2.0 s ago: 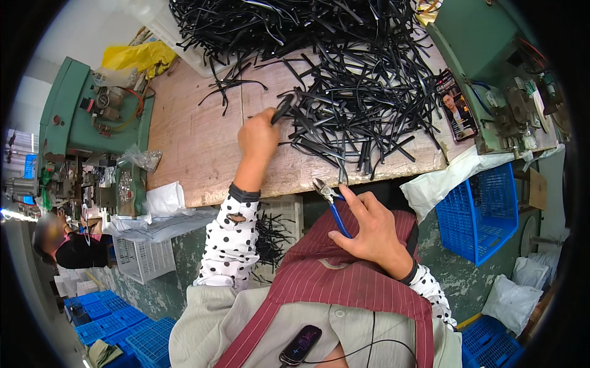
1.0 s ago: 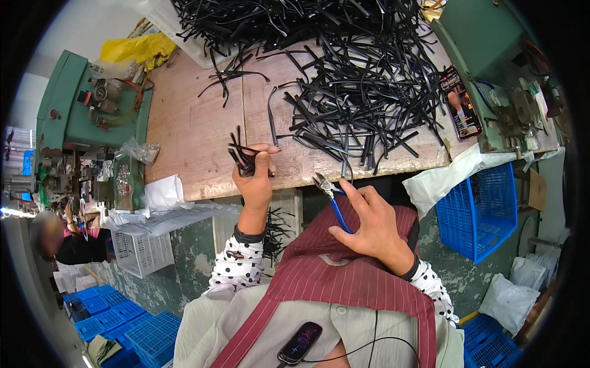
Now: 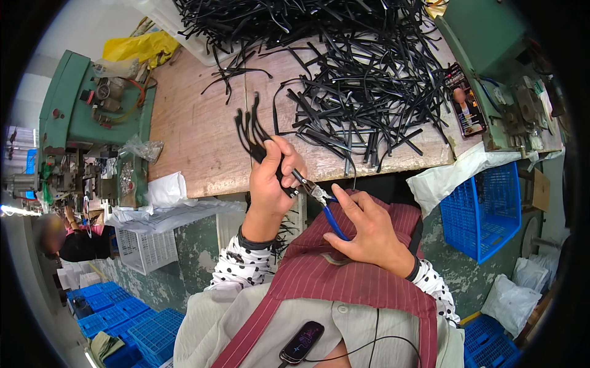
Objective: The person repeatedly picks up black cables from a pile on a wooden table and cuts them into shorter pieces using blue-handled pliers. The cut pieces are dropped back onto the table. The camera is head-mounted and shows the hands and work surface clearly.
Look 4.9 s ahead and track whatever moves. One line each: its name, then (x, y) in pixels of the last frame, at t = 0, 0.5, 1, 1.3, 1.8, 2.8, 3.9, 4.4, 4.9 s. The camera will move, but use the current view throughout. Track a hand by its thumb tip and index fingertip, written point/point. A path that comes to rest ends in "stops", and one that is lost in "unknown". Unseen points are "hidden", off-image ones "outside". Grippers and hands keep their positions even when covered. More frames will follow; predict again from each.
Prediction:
blue-handled cutting pliers: (326, 203) (326, 204) (333, 197) (332, 197) (329, 200) (328, 204) (381, 188) (358, 192) (335, 196)
bunch of black plastic strips: (262, 154) (263, 155) (270, 106) (239, 122) (256, 157) (260, 154) (340, 120) (297, 117) (249, 140)
left hand: (262, 140)/(285, 153) (269, 141)/(289, 154) (272, 116)/(262, 116) (255, 122)/(249, 118) (264, 150)/(282, 152) (274, 148)/(289, 154) (323, 123)/(335, 113) (289, 128)/(291, 108) (252, 132)/(270, 141)
right hand: (329, 238)/(335, 185) (333, 233)/(335, 187) (336, 230)/(345, 179) (333, 228)/(342, 178) (330, 234)/(338, 181) (331, 239)/(337, 187) (363, 219)/(390, 169) (348, 224)/(367, 174) (335, 230)/(344, 179)

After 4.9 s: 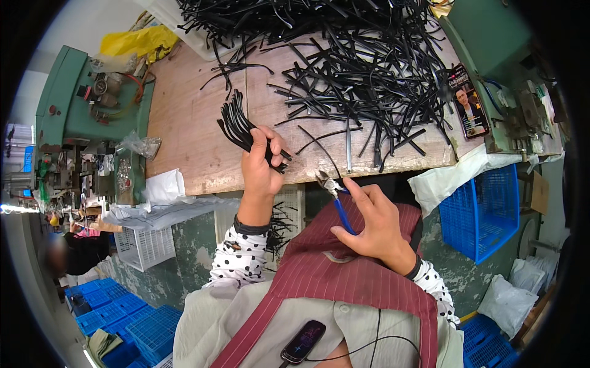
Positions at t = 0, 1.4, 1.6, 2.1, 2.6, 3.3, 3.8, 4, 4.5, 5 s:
blue-handled cutting pliers: (336, 196) (333, 196) (359, 185) (354, 187) (331, 199) (333, 210) (364, 189) (377, 186) (341, 197) (331, 198)
bunch of black plastic strips: (249, 138) (263, 147) (299, 141) (252, 132) (257, 151) (288, 149) (308, 128) (353, 135) (274, 137) (263, 158)
left hand: (252, 130)/(271, 138) (278, 140)/(291, 148) (299, 142)/(301, 132) (263, 130)/(262, 130) (261, 154)/(283, 156) (283, 138)/(298, 160) (329, 140)/(321, 137) (351, 144)/(336, 138) (285, 126)/(295, 133) (288, 150)/(288, 152)
right hand: (336, 230)/(346, 179) (337, 225)/(344, 178) (349, 217)/(369, 168) (347, 221)/(365, 170) (330, 234)/(339, 181) (344, 233)/(340, 189) (352, 222)/(372, 173) (360, 221)/(386, 170) (340, 231)/(351, 180) (329, 235)/(342, 180)

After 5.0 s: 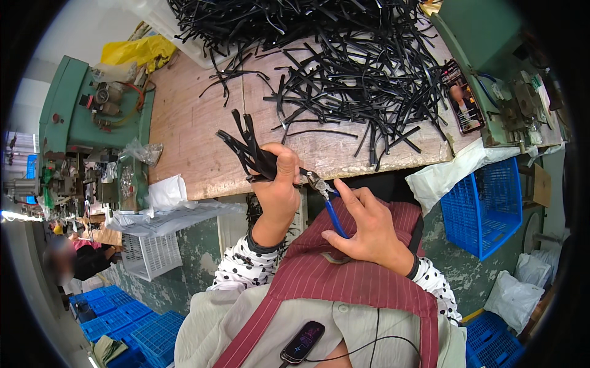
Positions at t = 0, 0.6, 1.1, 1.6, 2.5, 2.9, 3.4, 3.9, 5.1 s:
blue-handled cutting pliers: (328, 198) (328, 201) (345, 190) (356, 185) (329, 197) (329, 198) (330, 205) (344, 191) (329, 197)
bunch of black plastic strips: (260, 159) (281, 140) (303, 130) (296, 127) (262, 161) (266, 155) (283, 148) (284, 141) (249, 158)
left hand: (284, 151)/(285, 153) (290, 135)/(301, 146) (308, 140)/(307, 123) (309, 138)/(301, 129) (290, 159)/(291, 156) (292, 149)/(294, 153) (297, 146)/(305, 155) (280, 154)/(276, 140) (257, 152)/(277, 160)
right hand: (328, 235)/(338, 179) (338, 224)/(336, 179) (342, 223)/(355, 173) (348, 220)/(366, 170) (329, 235)/(338, 181) (327, 236)/(337, 183) (341, 230)/(339, 184) (345, 222)/(353, 175) (331, 234)/(338, 180)

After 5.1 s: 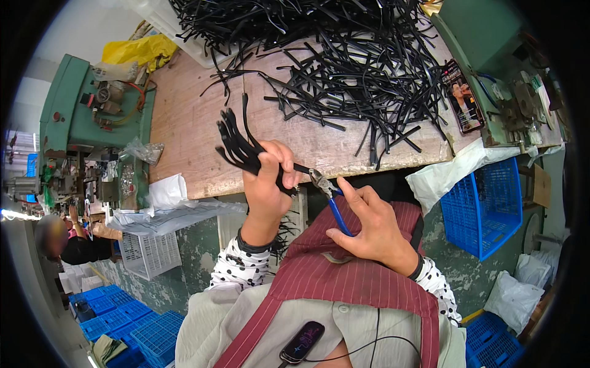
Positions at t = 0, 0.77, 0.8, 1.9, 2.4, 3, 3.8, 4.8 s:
blue-handled cutting pliers: (330, 196) (337, 193) (339, 189) (330, 197) (330, 197) (330, 205) (341, 191) (332, 195)
bunch of black plastic strips: (251, 156) (261, 146) (260, 141) (259, 155) (260, 163) (280, 147) (287, 83) (274, 151)
left hand: (259, 151)/(279, 158) (265, 137)/(280, 145) (268, 136)/(280, 141) (280, 151)/(281, 144) (290, 159)/(284, 155) (295, 150)/(304, 143) (271, 94)/(274, 82) (274, 152)/(298, 158)
right hand: (332, 233)/(339, 179) (341, 223)/(348, 175) (342, 220)/(351, 172) (333, 232)/(339, 178) (329, 237)/(337, 182) (343, 230)/(338, 183) (341, 224)/(352, 175) (331, 229)/(339, 178)

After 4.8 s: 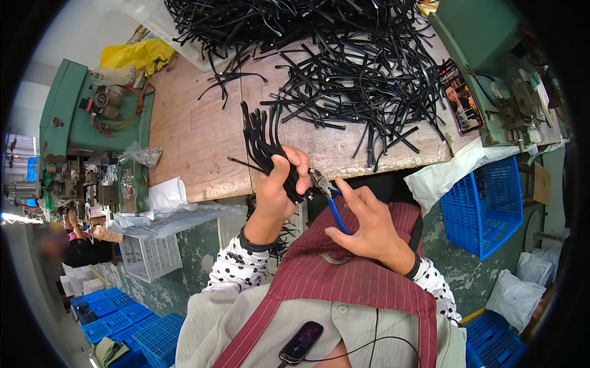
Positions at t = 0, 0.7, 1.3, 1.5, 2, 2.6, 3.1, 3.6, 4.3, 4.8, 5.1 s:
blue-handled cutting pliers: (330, 197) (333, 201) (340, 192) (340, 191) (337, 191) (340, 193) (316, 206) (321, 209) (347, 186) (347, 188) (342, 191)
bunch of black plastic strips: (271, 155) (278, 156) (292, 98) (272, 123) (275, 114) (216, 175) (236, 181) (245, 176) (272, 106) (315, 88) (244, 89)
left hand: (271, 155)/(295, 161) (269, 149)/(293, 163) (270, 111)/(277, 100) (272, 140)/(270, 132) (281, 102)/(292, 101) (224, 165)/(231, 159) (226, 170)/(252, 183) (234, 161)/(258, 180) (296, 114)/(293, 112) (307, 93)/(309, 85) (265, 83)/(263, 88)
right hand: (330, 231)/(337, 180) (339, 231)/(340, 185) (342, 224)/(351, 174) (341, 222)/(350, 173) (338, 223)/(346, 173) (340, 226)/(341, 175) (323, 238)/(320, 186) (331, 234)/(323, 190) (345, 215)/(356, 169) (346, 217)/(357, 171) (343, 219)/(350, 174)

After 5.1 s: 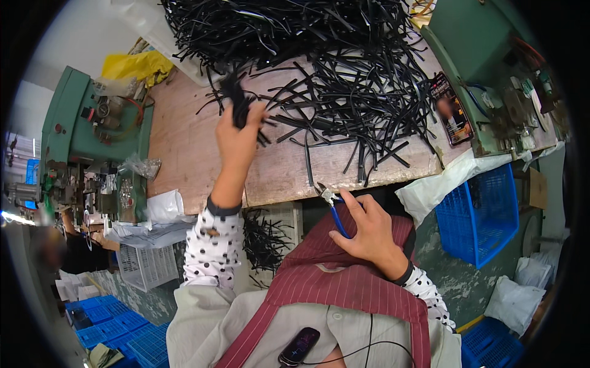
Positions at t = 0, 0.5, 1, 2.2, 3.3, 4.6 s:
blue-handled cutting pliers: (334, 205) (319, 211) (317, 212) (322, 218) (319, 215) (319, 223)
bunch of black plastic strips: (240, 107) (245, 169) (251, 183) (234, 250) hidden hidden
single curved black plastic strip: (308, 162) (308, 162) (308, 162) (308, 162) (254, 171) (275, 167)
left hand: (260, 102)/(258, 106) (248, 159)/(261, 173) (274, 184)/(278, 185) (224, 258)/(220, 243) (244, 170)/(265, 175) (264, 158)/(277, 177)
right hand: (335, 232)/(342, 189) (323, 243)/(327, 192) (318, 250)/(322, 197) (329, 246)/(328, 201) (321, 250)/(326, 197) (332, 247)/(324, 205)

